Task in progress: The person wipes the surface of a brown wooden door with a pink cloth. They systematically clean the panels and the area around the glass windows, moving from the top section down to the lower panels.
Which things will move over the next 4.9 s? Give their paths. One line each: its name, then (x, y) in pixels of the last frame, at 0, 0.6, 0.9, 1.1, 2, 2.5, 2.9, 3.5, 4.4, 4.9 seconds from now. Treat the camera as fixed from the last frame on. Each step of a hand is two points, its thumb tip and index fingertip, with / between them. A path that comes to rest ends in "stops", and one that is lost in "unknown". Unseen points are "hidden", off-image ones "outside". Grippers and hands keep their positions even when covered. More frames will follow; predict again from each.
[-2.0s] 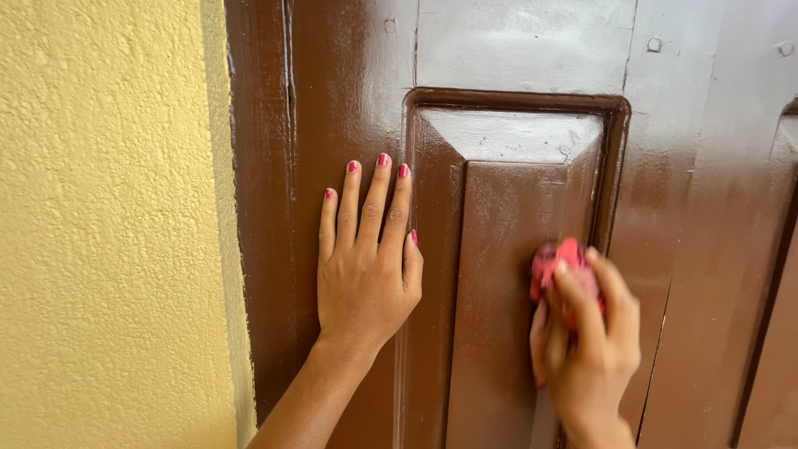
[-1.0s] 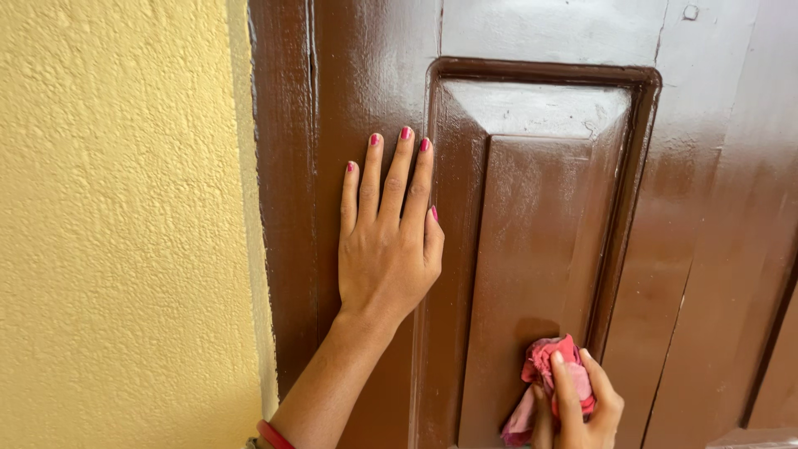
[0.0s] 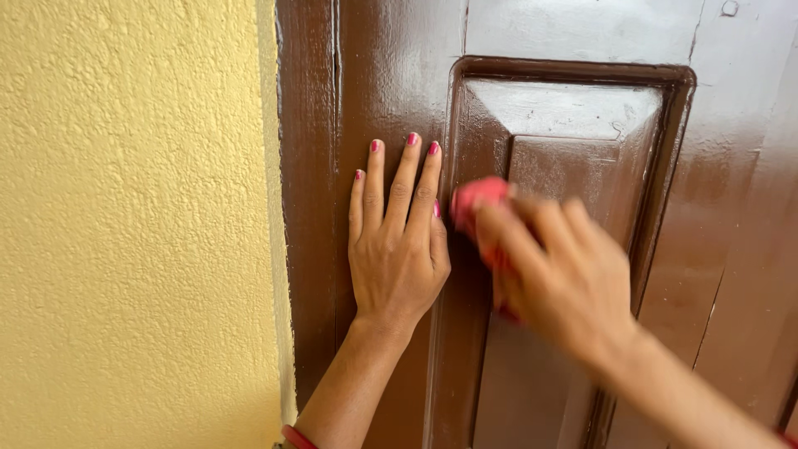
pink cloth: (480, 215) (450, 402) (474, 306) (452, 380) (464, 277) outside outside (443, 366) (612, 214) (593, 350)
left hand: (428, 208)/(431, 147) (448, 235)/(424, 171) (448, 237)/(424, 172) (447, 235)/(423, 170) (428, 232)/(422, 173) (432, 230)/(423, 174) (436, 232)/(424, 175) (432, 233)/(422, 176) (453, 233)/(424, 176) (448, 232)/(424, 176)
right hand: (499, 254)/(482, 210) (464, 436)/(466, 417) (490, 354)/(475, 301) (466, 407)/(454, 369) (483, 331)/(461, 275) (452, 436)/(441, 415) (453, 445)/(445, 426) (469, 402)/(454, 380) (605, 214)/(639, 185) (589, 333)/(633, 308)

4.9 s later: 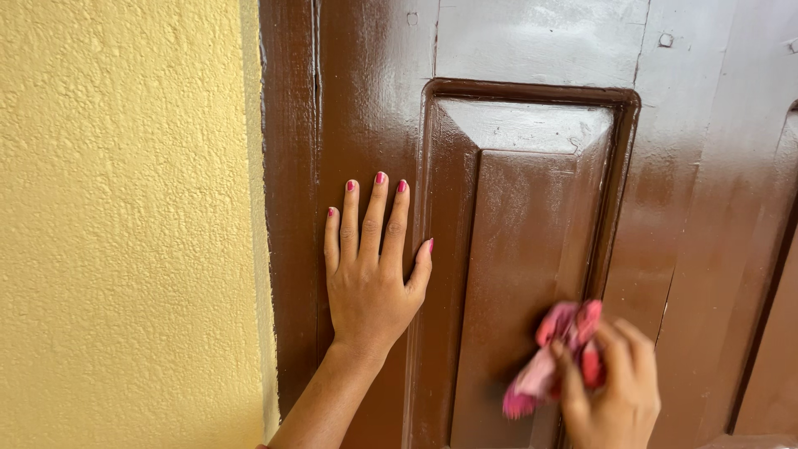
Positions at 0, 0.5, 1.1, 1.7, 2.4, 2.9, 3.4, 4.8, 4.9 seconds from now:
pink cloth: (561, 349) (567, 254) (567, 287) (546, 402) (537, 426) (502, 354) (509, 187) (586, 165) (582, 198)
left hand: (426, 240)/(403, 187) (422, 261)/(402, 202) (415, 335)/(407, 292) stops
right hand: (558, 334)/(596, 309) (570, 263)/(593, 229) (573, 288)/(597, 266) (543, 402)/(560, 370) (513, 397)/(515, 375) (510, 374)/(500, 348) (515, 217)/(501, 182) (599, 198)/(597, 148) (587, 221)/(598, 177)

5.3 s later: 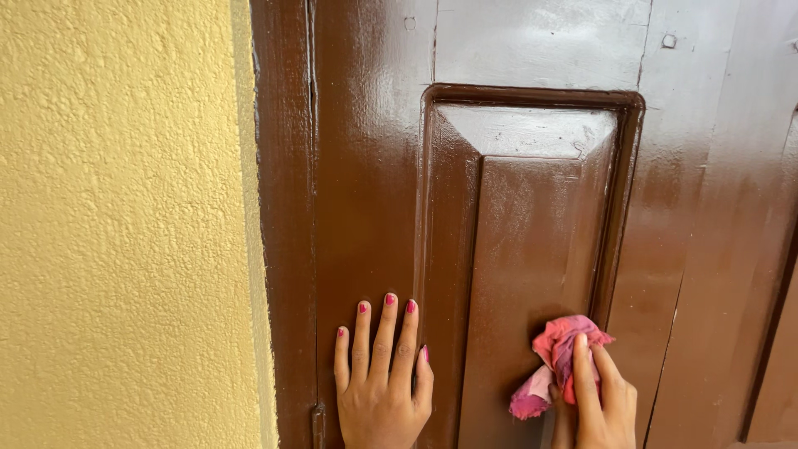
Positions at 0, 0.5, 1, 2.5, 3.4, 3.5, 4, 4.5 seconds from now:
pink cloth: (561, 357) (578, 142) (458, 141) (593, 167) (586, 204) (586, 179) (450, 216) (443, 342)
right hand: (559, 378)/(580, 333) (595, 175)/(593, 126) (468, 189)/(438, 136) (599, 197)/(606, 147) (588, 232)/(604, 187) (592, 201)/(592, 155) (456, 250)/(432, 222) (453, 369)/(434, 342)

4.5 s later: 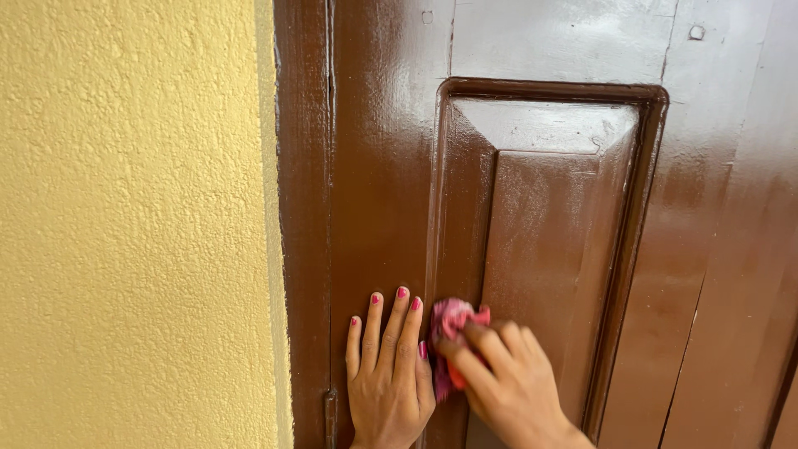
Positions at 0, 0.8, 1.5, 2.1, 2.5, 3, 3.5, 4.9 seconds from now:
pink cloth: (454, 334) (622, 218) (609, 211) (483, 159) (480, 305) (494, 213) (604, 182) (449, 244)
left hand: (417, 349)/(412, 301) (431, 340)/(423, 300) (432, 341)/(421, 301) (432, 341)/(419, 299) (436, 351)/(417, 298) (422, 344)/(420, 301) stops
right hand: (463, 361)/(445, 333) (620, 243)/(641, 213) (602, 235)/(629, 180) (472, 201)/(447, 154) (449, 353)/(443, 310) (479, 247)/(461, 219) (603, 200)/(622, 177) (454, 271)/(438, 249)

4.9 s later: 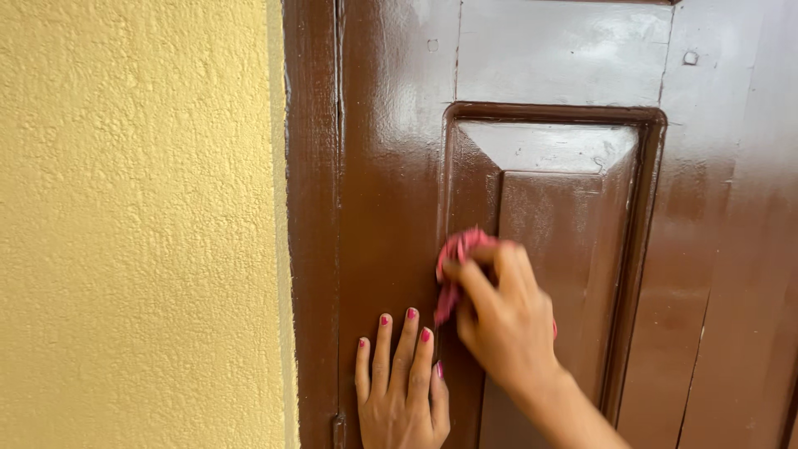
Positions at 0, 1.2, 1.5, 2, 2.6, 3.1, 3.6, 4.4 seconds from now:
pink cloth: (463, 262) (624, 188) (603, 311) (618, 210) (457, 183) (458, 314) (457, 215) (461, 276)
left hand: (435, 367)/(425, 324) (443, 360)/(450, 327) (445, 364)/(452, 333) (445, 364)/(452, 336) (445, 363)/(452, 336) (440, 369)/(438, 343) (437, 368)/(438, 342) (417, 318)/(425, 272)
right hand: (467, 289)/(452, 267) (623, 186)/(626, 172) (593, 303)/(616, 300) (620, 214)/(627, 215) (465, 189)/(457, 172) (450, 316)/(448, 295) (455, 236)/(455, 203) (460, 327)/(458, 255)

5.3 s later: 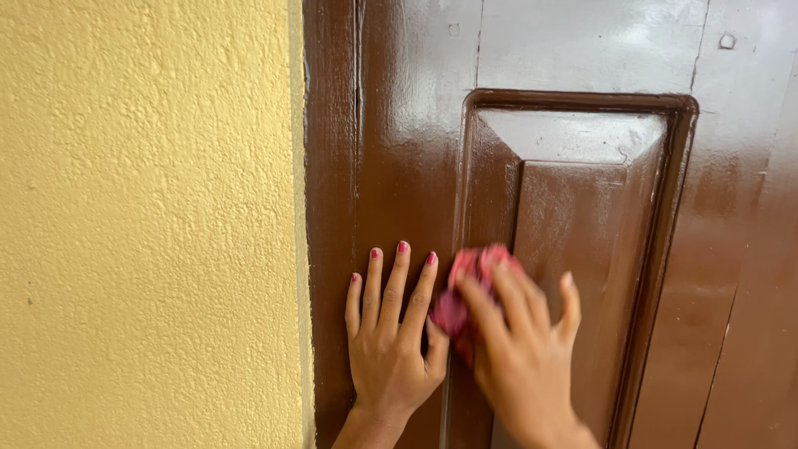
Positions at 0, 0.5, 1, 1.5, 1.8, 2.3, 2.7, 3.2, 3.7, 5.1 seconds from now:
pink cloth: (473, 289) (583, 157) (624, 271) (590, 445) (627, 393) (489, 206) (475, 357) (477, 406) (531, 268) (530, 426)
left hand: (426, 316)/(428, 259) (425, 314)/(430, 258) (425, 315)/(429, 260) (426, 314)/(431, 259) (425, 315)/(429, 260) (445, 323)/(429, 266) (424, 329)/(428, 274) (442, 326)/(426, 274) (453, 327)/(435, 275) (451, 329)/(438, 282)
right hand: (469, 334)/(471, 281) (591, 176)/(587, 127) (637, 312)/(636, 258) (586, 437)/(590, 402) (636, 390)/(647, 340) (508, 242)/(488, 168) (471, 386)/(465, 343) (492, 427)/(478, 378) (533, 303)/(509, 248) (521, 441)/(506, 424)

